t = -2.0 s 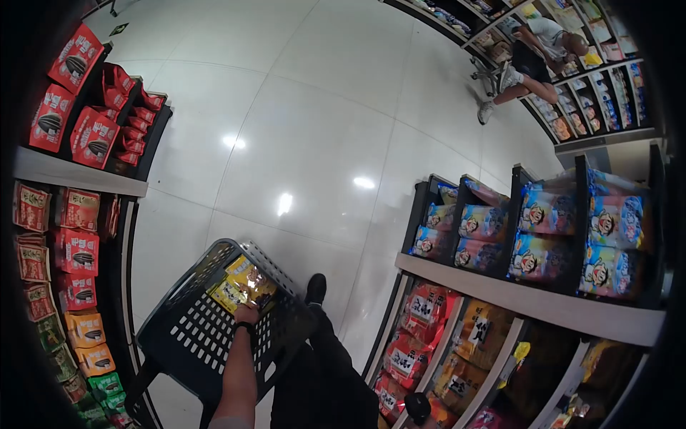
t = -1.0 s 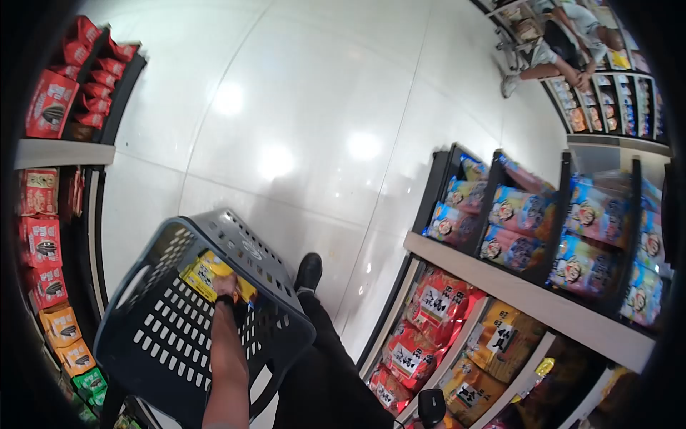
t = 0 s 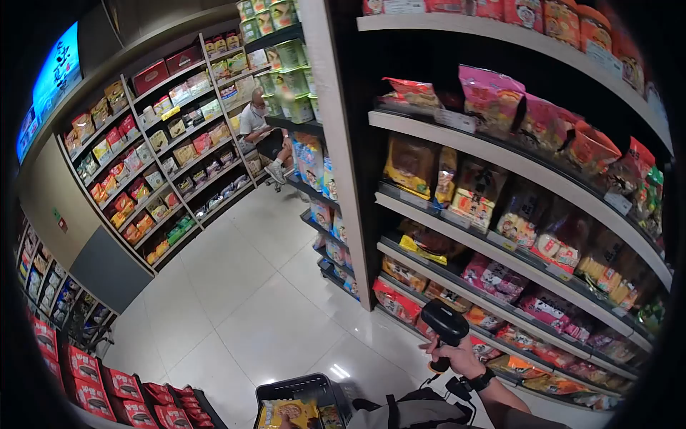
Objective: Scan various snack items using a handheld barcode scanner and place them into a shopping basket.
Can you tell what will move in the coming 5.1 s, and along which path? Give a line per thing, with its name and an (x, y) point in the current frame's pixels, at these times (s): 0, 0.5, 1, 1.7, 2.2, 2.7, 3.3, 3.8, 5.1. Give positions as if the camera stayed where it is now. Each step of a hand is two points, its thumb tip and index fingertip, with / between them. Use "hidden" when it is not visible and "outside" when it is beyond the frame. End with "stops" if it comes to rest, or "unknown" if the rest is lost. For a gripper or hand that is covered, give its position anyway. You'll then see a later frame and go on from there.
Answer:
yellow snack bag with cracker picture and dark edges: (290, 414) outside outside (314, 394) (333, 409) (331, 424) (333, 424) (324, 385) (382, 357)
black handheld barcode scanner: (444, 323) (477, 346) (507, 321) (500, 300) (475, 296) (450, 295) (442, 300) (453, 296) (423, 342)
left hand: (291, 404)/(290, 405) outside (310, 424)/(310, 423) (310, 390)/(305, 396) (326, 408)/(324, 412) (326, 422)/(327, 427) (324, 425)/(322, 428) (328, 387)/(321, 385) (373, 389)/(344, 353)
right hand: (438, 350)/(432, 333) (473, 361)/(464, 336) (500, 348)/(498, 321) (489, 329)/(489, 308) (466, 329)/(461, 306) (450, 330)/(436, 306) (442, 337)/(428, 312) (448, 330)/(441, 308) (427, 371)/(413, 344)

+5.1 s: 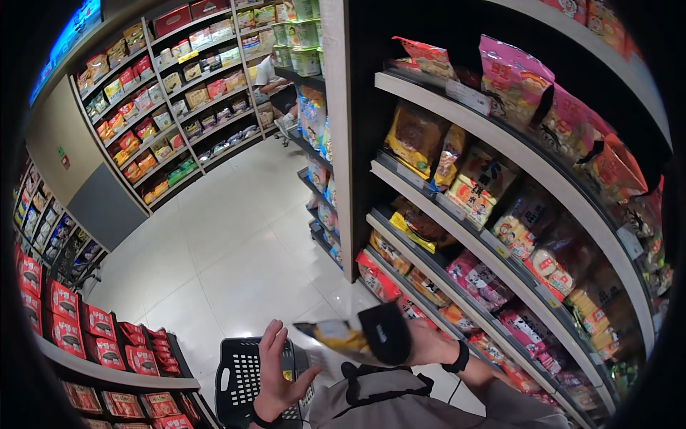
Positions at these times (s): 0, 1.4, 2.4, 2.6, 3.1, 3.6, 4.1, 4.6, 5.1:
yellow snack bag with cracker picture and dark edges: (338, 339) (358, 336) (283, 295) (281, 298) (278, 292) (342, 267) (401, 212) (393, 221) (409, 226)
black handheld barcode scanner: (385, 332) (430, 299) (370, 391) (366, 391) (363, 384) (393, 353) (435, 337) (471, 336) (487, 309)
left hand: (321, 372)/(295, 328) (332, 358)/(319, 351) (269, 306)/(271, 302) (265, 309)/(268, 304) (260, 302)/(263, 298) (328, 274)/(331, 270) (418, 234)/(399, 211) (433, 247)/(412, 228) (441, 249)/(420, 229)
right hand: (383, 365)/(373, 332) (399, 328)/(411, 312) (374, 415)/(368, 394) (368, 415)/(363, 396) (364, 406)/(365, 391) (389, 379)/(390, 365) (422, 360)/(426, 347) (461, 356)/(465, 353) (477, 333)/(481, 331)

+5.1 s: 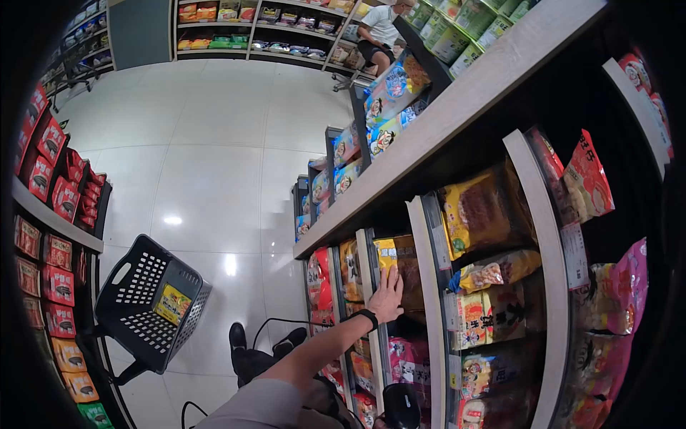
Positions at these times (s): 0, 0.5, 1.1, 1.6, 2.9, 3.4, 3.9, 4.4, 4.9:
yellow snack bag with black panel and gold edges: (173, 305) (173, 305) (173, 305) (173, 305) hidden (190, 316) (161, 244) (225, 365) (258, 377)
black handheld barcode scanner: (401, 408) (403, 395) (394, 395) (338, 351) hidden (275, 348) (239, 335) (265, 351) (337, 372)
left hand: (400, 306)/(398, 273) (394, 304)/(394, 264) (379, 305)/(377, 276) (177, 329)/(171, 329) unknown
right hand: (376, 421)/(380, 421) (383, 411)/(386, 413) (377, 407)/(383, 404) (324, 367)/(330, 361) unknown

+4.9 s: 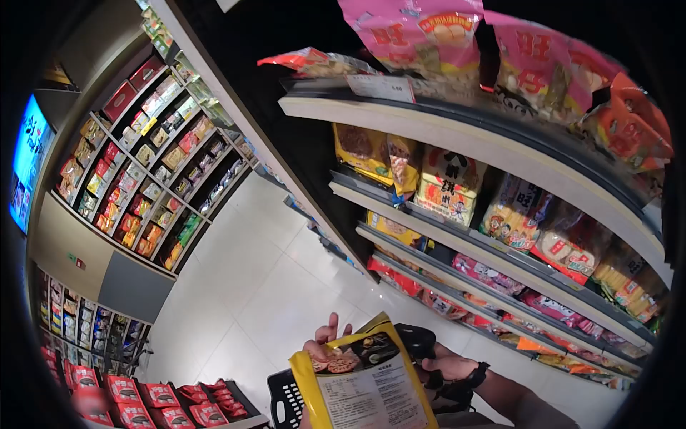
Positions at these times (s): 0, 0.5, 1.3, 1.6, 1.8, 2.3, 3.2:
yellow snack bag with black panel and gold edges: (362, 386) (361, 357) (319, 313) (313, 319) (308, 327) (274, 318) (259, 309)
black handheld barcode scanner: (416, 342) (426, 313) (383, 283) (382, 284) (374, 287) (370, 331) (367, 374)
left hand: (318, 352)/(324, 357) (321, 347)/(343, 338) (301, 334)/(311, 328) (286, 341)/(301, 337) (279, 349)/(295, 343) (273, 340)/(270, 333) (259, 334)/(257, 328)
right hand: (421, 358)/(407, 337) (405, 344)/(412, 303) (368, 323)/(367, 284) (370, 325)/(365, 289) (365, 327)/(358, 291) (374, 357)/(368, 347) (376, 394)/(365, 378)

